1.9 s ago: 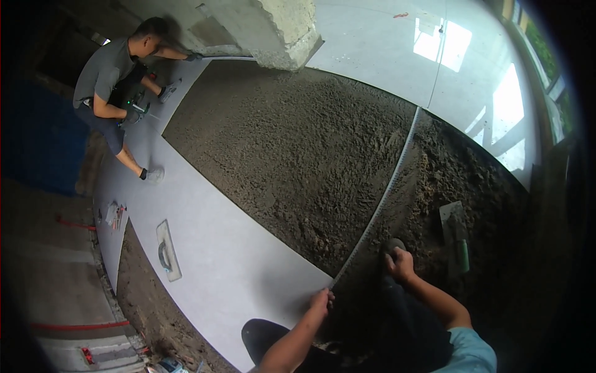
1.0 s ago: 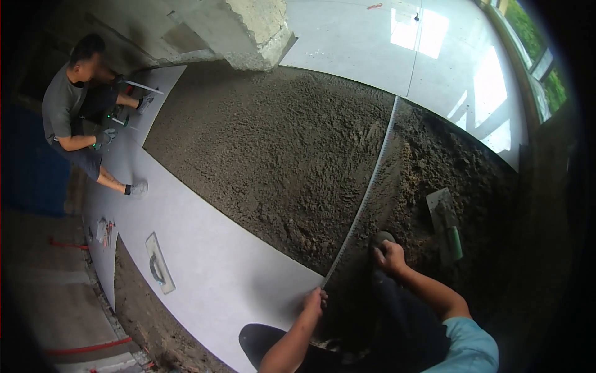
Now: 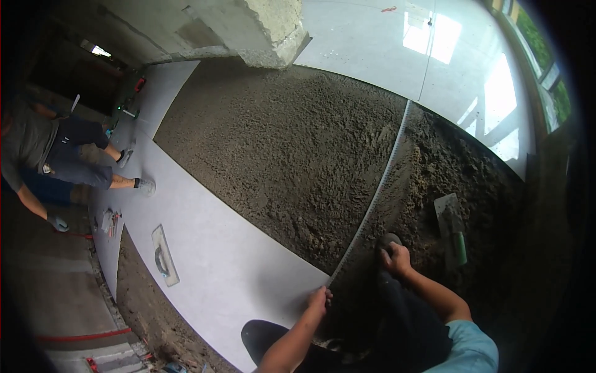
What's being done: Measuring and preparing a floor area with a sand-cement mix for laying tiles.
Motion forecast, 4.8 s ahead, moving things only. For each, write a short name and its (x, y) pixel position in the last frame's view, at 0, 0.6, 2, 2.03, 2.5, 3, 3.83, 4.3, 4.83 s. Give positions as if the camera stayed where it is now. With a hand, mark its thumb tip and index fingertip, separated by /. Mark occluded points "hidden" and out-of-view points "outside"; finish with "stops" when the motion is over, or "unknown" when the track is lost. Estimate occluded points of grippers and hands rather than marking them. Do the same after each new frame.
shorter steel ruler: (377, 195) (379, 194) (246, 123) (241, 114) (239, 71) (205, 130) (183, 210) (190, 206) (184, 207)
longer steel ruler: (75, 103) (75, 103) (75, 103) (75, 103) (75, 103) (75, 103) (75, 103) (75, 103) (220, 46)
left hand: (324, 286)/(328, 290) (325, 287)/(328, 291) (226, 286)/(221, 283) (221, 283)/(215, 280) (209, 213)/(200, 208) (228, 218)/(213, 207) (226, 217)/(212, 206) (213, 203)/(216, 205) (215, 222)/(219, 222)
right hand: (383, 252)/(388, 251) (384, 252)/(388, 251) (372, 138)/(367, 130) (364, 132)/(360, 125) (291, 82)/(295, 83) (254, 121)/(253, 124) (220, 187)/(225, 189) (231, 186)/(230, 181) (315, 87)/(315, 76)

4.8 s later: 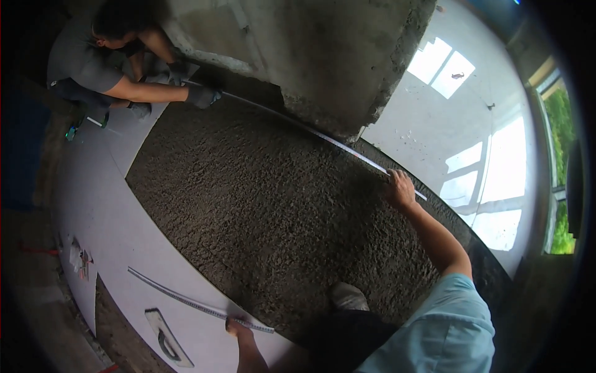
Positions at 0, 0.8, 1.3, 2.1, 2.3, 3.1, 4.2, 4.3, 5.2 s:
longer steel ruler: (312, 131) (311, 143) (313, 130) (311, 130) (316, 134) (318, 136) (312, 135) stops
left hand: (232, 315)/(236, 316) (227, 320)/(233, 319) (226, 321)/(234, 322) (228, 322)/(234, 322) (228, 323)/(232, 323) (227, 321)/(230, 324) (272, 206)/(258, 179) (272, 206)/(259, 179) unknown
right hand: (385, 186)/(389, 170) (403, 194)/(405, 192) (406, 193)/(408, 191) (398, 191)/(401, 188) (396, 190)/(399, 187) (394, 189)/(397, 187) (392, 187)/(394, 186) (391, 186)/(393, 185) (358, 161)/(363, 156)

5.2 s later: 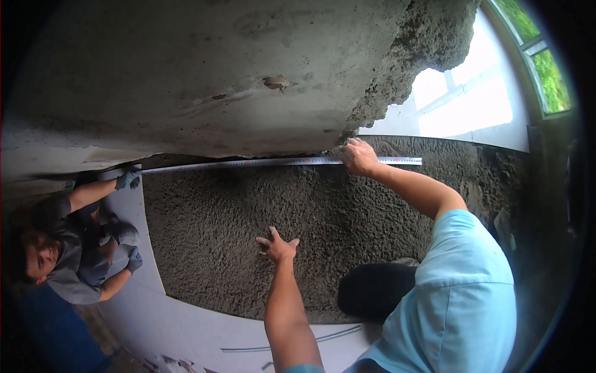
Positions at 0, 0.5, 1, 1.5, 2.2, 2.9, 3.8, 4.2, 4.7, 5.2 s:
longer steel ruler: (283, 161) (284, 160) (284, 160) (289, 160) (289, 159) (248, 155) (244, 159) (234, 174) (238, 177) (247, 168)
right hand: (342, 158)/(343, 149) (339, 156)/(338, 154) (337, 155)/(339, 153) (335, 155)/(336, 152) (338, 154)/(339, 152) (332, 146)/(337, 143) (333, 148)/(335, 144) (329, 155)/(330, 149) (330, 159)/(331, 154) (336, 157)/(339, 153)

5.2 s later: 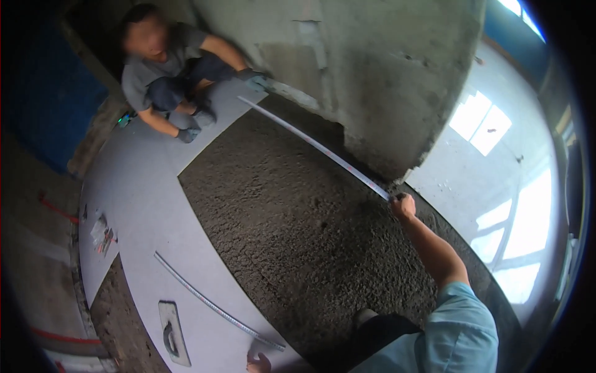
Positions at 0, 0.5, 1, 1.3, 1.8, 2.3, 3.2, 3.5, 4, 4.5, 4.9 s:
longer steel ruler: (330, 154) (359, 180) (360, 180) (361, 177) (334, 162) (313, 164) (302, 149) (302, 144) (293, 140) (294, 152) (335, 162)
left hand: (259, 355)/(249, 353) (254, 356)/(247, 354) (256, 356)/(247, 354) (254, 354)/(250, 353) (255, 356)/(245, 356) (258, 370)/(250, 371) outside outside outside (255, 340)/(241, 343) (249, 350)/(234, 352)
right hand: (389, 197)/(392, 198) (390, 202)/(393, 204) (393, 201)/(395, 202) (394, 199)/(395, 200) (400, 202)/(402, 204) (393, 214)/(395, 215) (379, 198)/(381, 201) (376, 192)/(380, 195) (356, 184)/(359, 187) (366, 200)/(368, 200) (409, 215)/(412, 219)

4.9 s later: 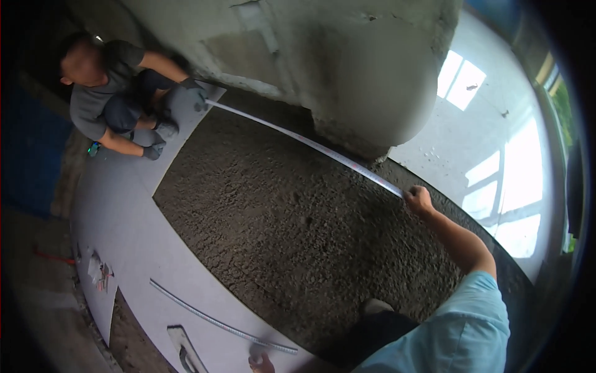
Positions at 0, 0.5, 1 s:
right hand: (404, 193)/(408, 196) (391, 176)/(394, 178) (382, 170)/(386, 173)

